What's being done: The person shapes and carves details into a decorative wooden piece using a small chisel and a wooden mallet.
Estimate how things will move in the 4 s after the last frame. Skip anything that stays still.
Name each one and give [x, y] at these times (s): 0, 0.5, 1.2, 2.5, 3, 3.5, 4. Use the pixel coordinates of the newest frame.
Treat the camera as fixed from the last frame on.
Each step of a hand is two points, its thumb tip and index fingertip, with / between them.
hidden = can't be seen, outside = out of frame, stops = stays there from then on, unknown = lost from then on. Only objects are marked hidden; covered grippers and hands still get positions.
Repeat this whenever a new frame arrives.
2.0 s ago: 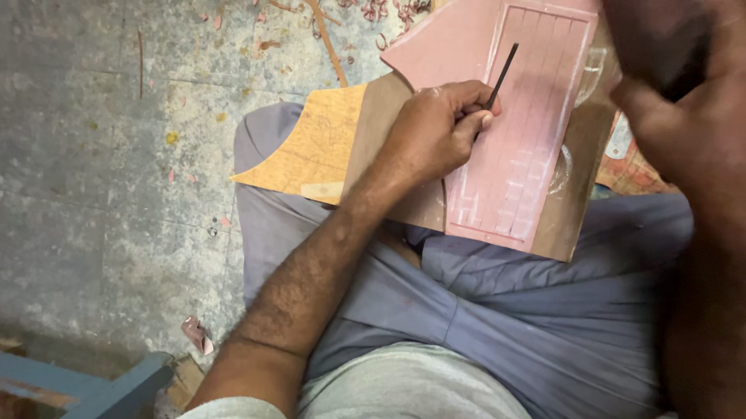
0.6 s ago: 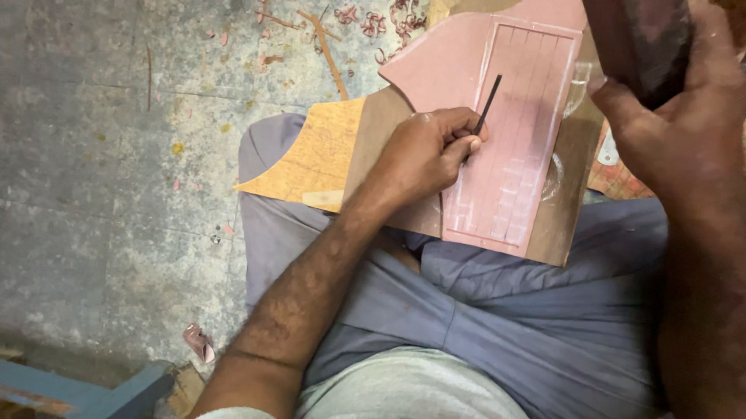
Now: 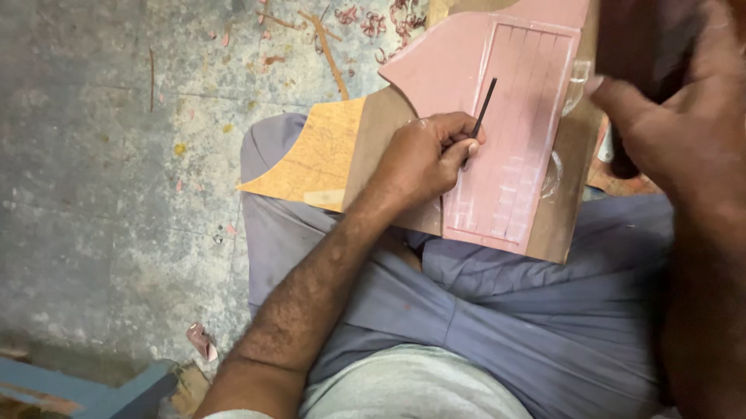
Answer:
thin black metal chisel: [480, 119] [479, 121] [478, 113] [477, 132] [482, 134] [477, 139] [480, 140]
dark wooden mallet: [647, 58] [658, 58] [594, 79] [574, 93] [574, 101] [619, 77] [641, 74]
left hand: [473, 146]/[475, 144] [472, 148]/[473, 142] [474, 141]/[478, 132] [469, 157]/[472, 152] [474, 160]/[474, 151] [470, 163]/[468, 153] [470, 165]/[470, 158]
right hand: [591, 96]/[637, 25] [604, 98]/[651, 36] [590, 124]/[615, 74] [590, 118]/[599, 67] [603, 129]/[600, 76] [585, 123]/[623, 49] [588, 114]/[628, 56]

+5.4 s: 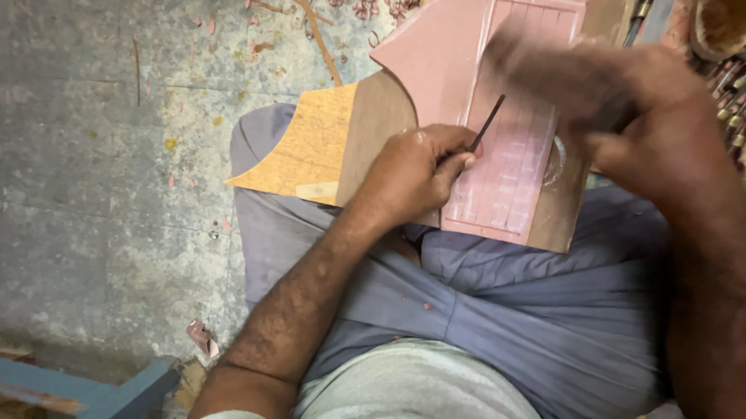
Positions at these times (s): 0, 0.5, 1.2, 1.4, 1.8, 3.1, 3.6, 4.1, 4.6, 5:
thin black metal chisel: [483, 132] [476, 137] [474, 148] [472, 150] [447, 149] [478, 141] [477, 151] [459, 162] [474, 152] [476, 156]
dark wooden mallet: [574, 84] [644, 59] [550, 107] [649, 66] [562, 97] [585, 84] [568, 100] [582, 106] [597, 95] [628, 73]
left hand: [472, 159]/[472, 147] [467, 163]/[469, 155] [465, 172]/[469, 164] [465, 174]/[466, 165] [449, 176]/[459, 165] [471, 171]/[472, 162] [469, 177]/[474, 171] [452, 189]/[461, 186] [466, 177]/[470, 167] [467, 181]/[468, 172]
right hand: [578, 128]/[581, 46] [571, 107]/[593, 42] [575, 148]/[559, 68] [587, 93]/[634, 35] [563, 138]/[571, 68] [568, 126]/[589, 51] [598, 139]/[590, 66] [585, 151]/[596, 82] [580, 133]/[610, 65] [575, 134]/[605, 57]

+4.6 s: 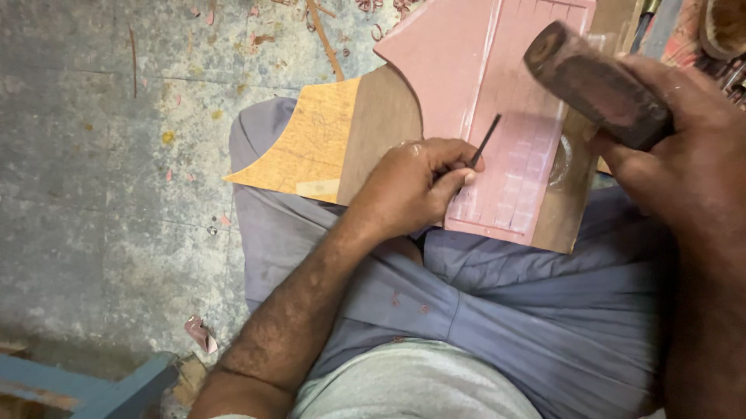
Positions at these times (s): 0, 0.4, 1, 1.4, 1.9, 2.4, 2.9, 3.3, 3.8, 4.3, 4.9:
thin black metal chisel: [480, 150] [482, 155] [477, 162] [425, 269] [454, 152] [464, 162] [470, 155] [466, 162] [469, 161] [471, 165] [470, 172]
dark wooden mallet: [610, 93] [643, 71] [625, 80] [594, 165] [697, 141] [583, 78] [624, 76] [558, 117] [571, 97] [629, 85] [628, 92]
left hand: [471, 176]/[475, 166] [472, 179]/[474, 170] [465, 190]/[468, 182] [423, 275]/[424, 270] [452, 180]/[457, 167] [457, 186]/[464, 175] [460, 185]/[464, 174] [462, 188]/[467, 180] [462, 189]/[467, 182] [459, 195]/[462, 187] [463, 197]/[466, 193]
right hand: [591, 133]/[624, 62] [586, 133]/[620, 54] [596, 143]/[616, 84] [565, 197]/[599, 141] [625, 125]/[675, 85] [555, 127]/[583, 59] [562, 128]/[597, 52] [566, 146]/[570, 73] [565, 136]/[595, 55] [562, 138]/[600, 65] [566, 146]/[599, 72]

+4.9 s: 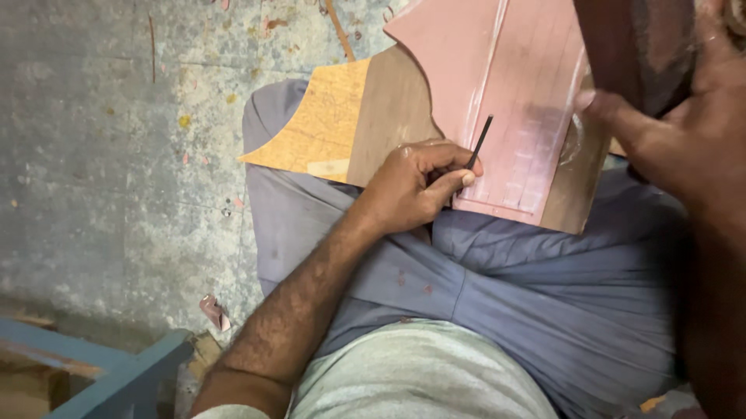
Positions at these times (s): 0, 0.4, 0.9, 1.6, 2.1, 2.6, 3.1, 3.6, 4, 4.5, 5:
thin black metal chisel: [476, 152] [471, 163] [452, 139] [483, 141] [481, 149] [478, 136] [479, 146] [479, 142] [475, 149] [465, 163] [465, 168]
dark wooden mallet: [641, 61] [563, 109] [612, 68] [576, 94] [628, 63] [629, 64] [569, 98] [560, 98] [571, 86] [611, 62] [557, 117]
left hand: [468, 179]/[472, 175] [465, 185]/[471, 181] [455, 162]/[466, 158] [473, 173]/[480, 165] [471, 175]/[477, 168] [472, 167]/[477, 156] [472, 171]/[478, 163] [469, 174]/[471, 168] [469, 176]/[474, 170] [458, 184]/[461, 177] [455, 193]/[462, 187]
right hand: [575, 121]/[610, 41] [584, 139]/[585, 56] [589, 121]/[621, 50] [589, 122]/[610, 42] [567, 125]/[601, 33] [596, 111]/[639, 40] [580, 130]/[591, 56] [572, 126]/[594, 46] [567, 128]/[586, 45] [586, 112]/[620, 21] [586, 148]/[575, 71]

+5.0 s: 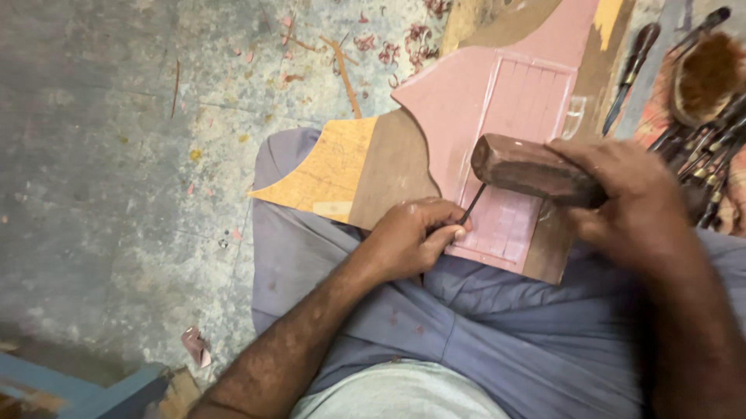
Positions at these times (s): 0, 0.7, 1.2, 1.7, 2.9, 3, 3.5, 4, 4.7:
thin black metal chisel: [469, 211] [497, 191] [514, 165] [346, 90] outside [542, 1] [546, 14] stops
dark wooden mallet: [551, 175] [640, 129] [657, 115] [656, 129] outside outside outside outside outside
left hand: [458, 232]/[465, 227] [481, 206]/[481, 194] [491, 198]/[491, 177] [341, 101]/[342, 112] [552, 22]/[553, 21] [547, 25]/[551, 10] [543, 43]/[552, 27] [547, 43]/[553, 32] [544, 45]/[549, 36]
right hand: [576, 204]/[568, 138] [603, 163]/[643, 110] [613, 156]/[650, 119] [621, 133]/[630, 125] [658, 29]/outside [667, 39]/[709, 9] [689, 30]/outside [677, 6]/outside outside

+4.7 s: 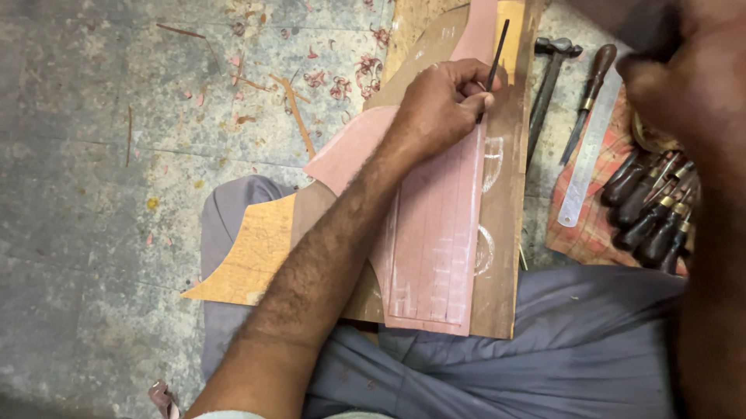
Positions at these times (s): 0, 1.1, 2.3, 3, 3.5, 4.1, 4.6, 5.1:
thin black metal chisel: [494, 70] [486, 72] [488, 81] [485, 84] [484, 88] [483, 94] [484, 98] [486, 120]
dark wooden mallet: [635, 20] [635, 33] [613, 33] [595, 37] [598, 41] [585, 48] stops
left hand: [491, 98]/[496, 88] [487, 96]/[494, 82] [488, 106]/[492, 99] [483, 106]/[489, 102] [485, 109]/[486, 106] [483, 118]/[485, 113] [482, 121]/[484, 115] [481, 144]/[487, 137]
right hand: [616, 51]/[651, 5] [622, 77]/[646, 14] [616, 71]/[628, 24] [606, 73]/[622, 34] [591, 76]/[614, 29] [598, 85]/[610, 38] [587, 81]/[609, 47] [591, 85]/[614, 51]

